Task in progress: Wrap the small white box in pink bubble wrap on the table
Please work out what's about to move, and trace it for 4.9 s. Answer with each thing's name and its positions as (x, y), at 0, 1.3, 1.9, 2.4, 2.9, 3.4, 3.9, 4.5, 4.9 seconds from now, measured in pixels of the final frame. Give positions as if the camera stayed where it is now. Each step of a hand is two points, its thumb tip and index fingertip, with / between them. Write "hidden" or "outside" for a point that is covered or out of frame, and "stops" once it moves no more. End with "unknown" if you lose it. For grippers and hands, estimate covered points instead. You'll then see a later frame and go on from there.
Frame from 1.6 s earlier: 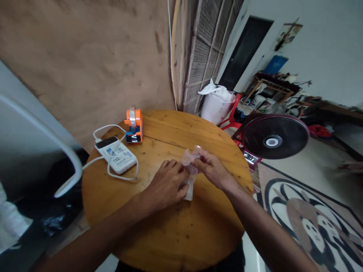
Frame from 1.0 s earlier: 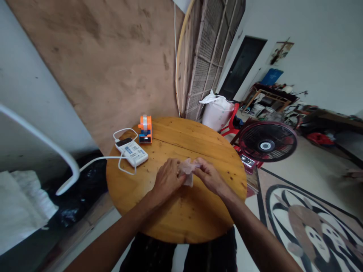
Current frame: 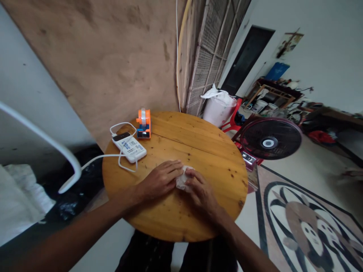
small white box with red logo: (183, 181) (193, 164) (193, 161) (194, 161) (195, 161) (196, 162) (196, 161) (194, 160) (192, 160)
pink bubble wrap sheet: (183, 179) (194, 159) (195, 156) (194, 157) (195, 158) (195, 158) (195, 158) (194, 157) (192, 158)
right hand: (190, 188)/(184, 185) (195, 163)/(196, 146) (196, 158)/(200, 141) (199, 149)/(197, 146) (199, 148)/(198, 146) (198, 148)/(197, 146) (197, 149)/(196, 146) (198, 151)/(196, 146) (196, 153)/(197, 145)

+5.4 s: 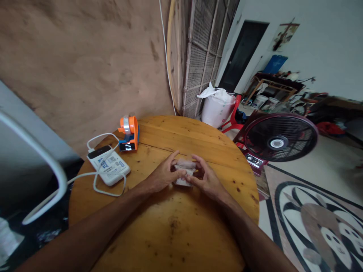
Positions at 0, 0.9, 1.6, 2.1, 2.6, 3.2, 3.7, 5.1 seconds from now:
small white box with red logo: (184, 177) (185, 172) (185, 172) (186, 172) (186, 172) (185, 171) stops
left hand: (186, 171)/(180, 150) (183, 171)/(187, 161) (185, 170)/(190, 165) (184, 170)/(189, 166) (184, 168)/(189, 166) (185, 166)/(189, 164) (185, 164)/(190, 164) (183, 175)/(186, 153)
right hand: (186, 177)/(190, 156) (189, 173)/(190, 156) (190, 170)/(191, 156) (192, 166)/(189, 165) (191, 168)/(187, 169) (191, 171)/(185, 168) (192, 172)/(185, 168) (189, 179)/(192, 156)

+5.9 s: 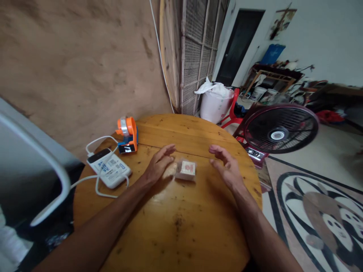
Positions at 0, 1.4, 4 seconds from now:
right hand: (212, 159)/(213, 147) outside outside

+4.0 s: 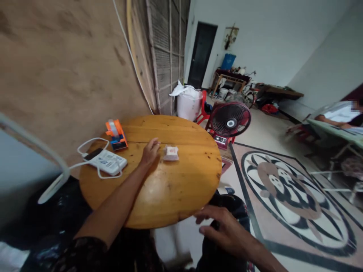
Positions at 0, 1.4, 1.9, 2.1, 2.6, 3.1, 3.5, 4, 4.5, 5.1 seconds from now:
right hand: (202, 231)/(195, 220) (170, 157)/(172, 142) (170, 157)/(172, 143) (170, 159)/(171, 143) (171, 157)/(172, 143) (174, 155)/(173, 141) (182, 143)/(182, 142) (174, 153)/(174, 149) (177, 148)/(176, 149) (176, 148)/(175, 149)

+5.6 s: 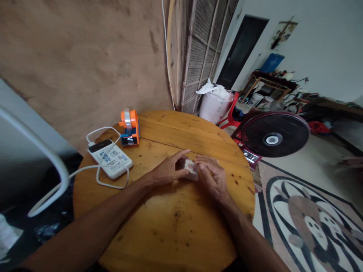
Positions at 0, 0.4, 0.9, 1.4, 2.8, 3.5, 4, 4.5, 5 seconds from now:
small white box with red logo: (191, 169) (191, 169) (191, 169) (191, 170) (193, 176) (191, 180) (193, 180) (194, 178) (192, 177)
pink bubble wrap sheet: (191, 170) (189, 171) (189, 171) (190, 171) (195, 167) (194, 166) (195, 166) (200, 172) (197, 170)
left hand: (188, 173)/(190, 151) (181, 171)/(186, 148) (182, 174)/(187, 152) (185, 172)/(188, 156) (190, 187)/(194, 151) (188, 161)/(193, 161) (193, 181)/(198, 168) (191, 173)/(193, 165) (190, 166)/(193, 157)
right hand: (201, 165)/(195, 166) (211, 156)/(208, 154) (205, 158)/(203, 158) (195, 173)/(196, 165) (206, 146)/(206, 149) (206, 133)/(207, 135) (193, 153)/(201, 159) (219, 162)/(219, 170) (205, 152)/(207, 152)

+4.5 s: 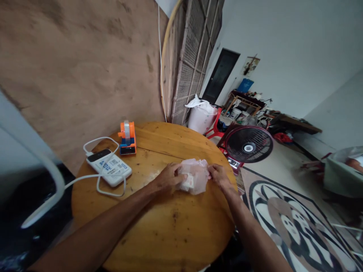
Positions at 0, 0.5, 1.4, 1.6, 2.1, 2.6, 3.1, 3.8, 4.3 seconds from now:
pink bubble wrap sheet: (193, 176) (190, 175) (191, 169) (190, 169) (190, 170) (186, 171) (186, 169) (183, 173) (182, 181)
left hand: (186, 176)/(187, 170) (185, 170)/(187, 163) (178, 163)/(179, 156) (185, 168)/(180, 166) (186, 170)/(181, 171) (172, 157)/(172, 162) (169, 155)/(168, 150) (182, 212)/(190, 214) (185, 208)/(184, 214)
right hand: (208, 167)/(208, 173) (196, 159)/(198, 158) unknown

